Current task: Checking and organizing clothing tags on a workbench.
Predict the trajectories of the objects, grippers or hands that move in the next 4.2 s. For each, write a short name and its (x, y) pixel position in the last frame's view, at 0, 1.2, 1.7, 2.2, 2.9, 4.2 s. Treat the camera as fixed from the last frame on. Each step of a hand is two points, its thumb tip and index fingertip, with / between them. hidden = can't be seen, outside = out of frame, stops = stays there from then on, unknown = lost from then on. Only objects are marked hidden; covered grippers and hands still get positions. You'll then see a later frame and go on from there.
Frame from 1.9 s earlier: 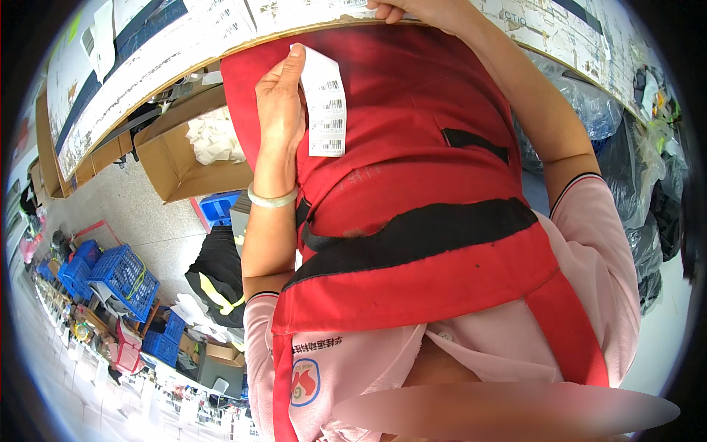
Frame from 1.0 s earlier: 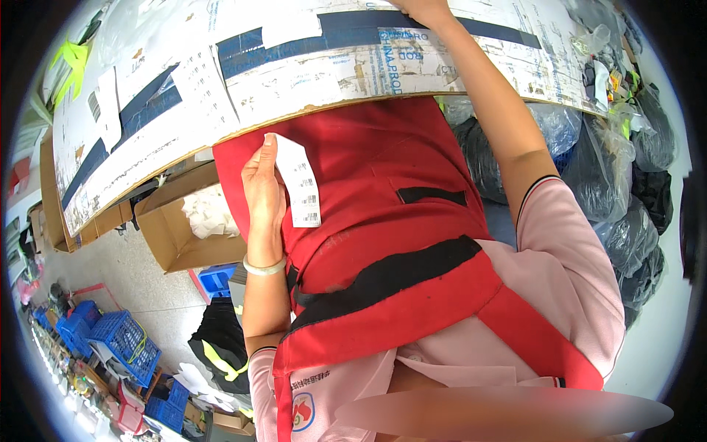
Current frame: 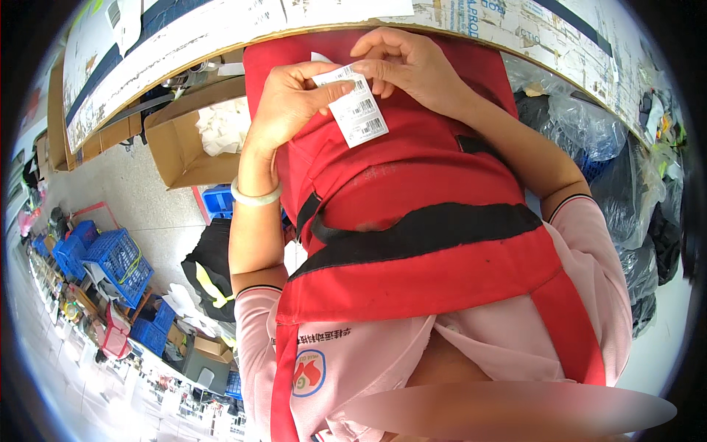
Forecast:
left hand: (351, 89)/(352, 78) (346, 53)/(360, 72) (347, 55)/(361, 73) (342, 50)/(363, 64) (338, 77)/(345, 62) (332, 61)/(351, 73)
right hand: (360, 66)/(359, 71) outside/(392, 5) outside/(392, 6) outside/(391, 2) outside outside

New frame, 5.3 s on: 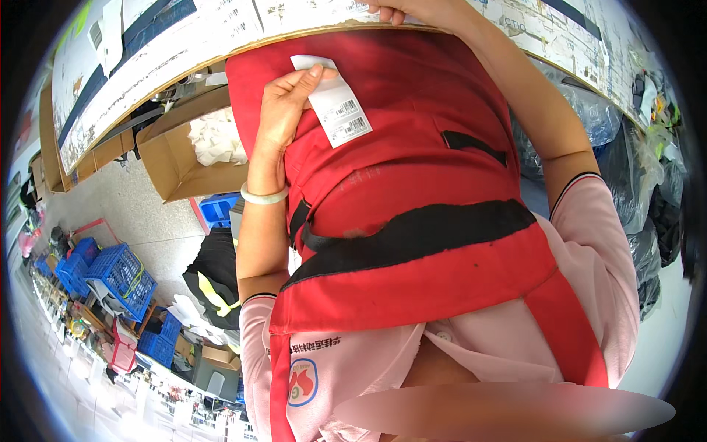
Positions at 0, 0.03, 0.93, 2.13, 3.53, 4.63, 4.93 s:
white barcode sticker strip: (335, 103) (335, 103) (333, 101) (323, 79) (329, 94) stops
left hand: (316, 69)/(333, 74) (316, 69)/(333, 74) (315, 70)/(330, 75) (327, 80)/(333, 70) (309, 72)/(334, 83) stops
right hand: outside/(368, 3) outside/(368, 3) outside (342, 73)/(344, 77) outside outside outside

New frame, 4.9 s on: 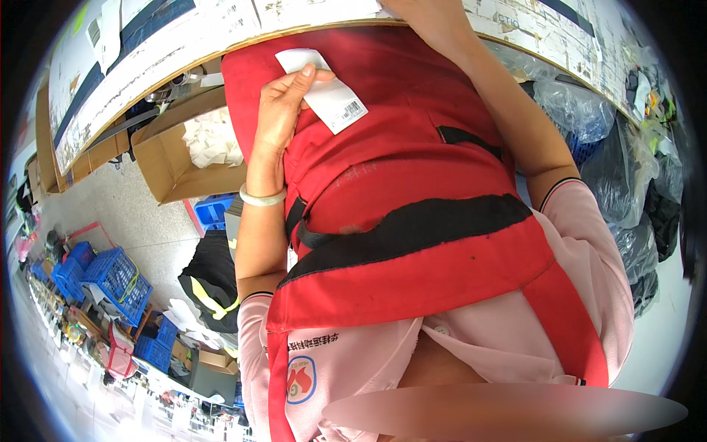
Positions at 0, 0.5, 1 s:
white barcode sticker strip: (325, 92) (324, 92) (271, 60)
left hand: (308, 67)/(330, 78) (311, 71)/(330, 77) (289, 65)/(289, 39)
right hand: outside outside (362, 6)/outside

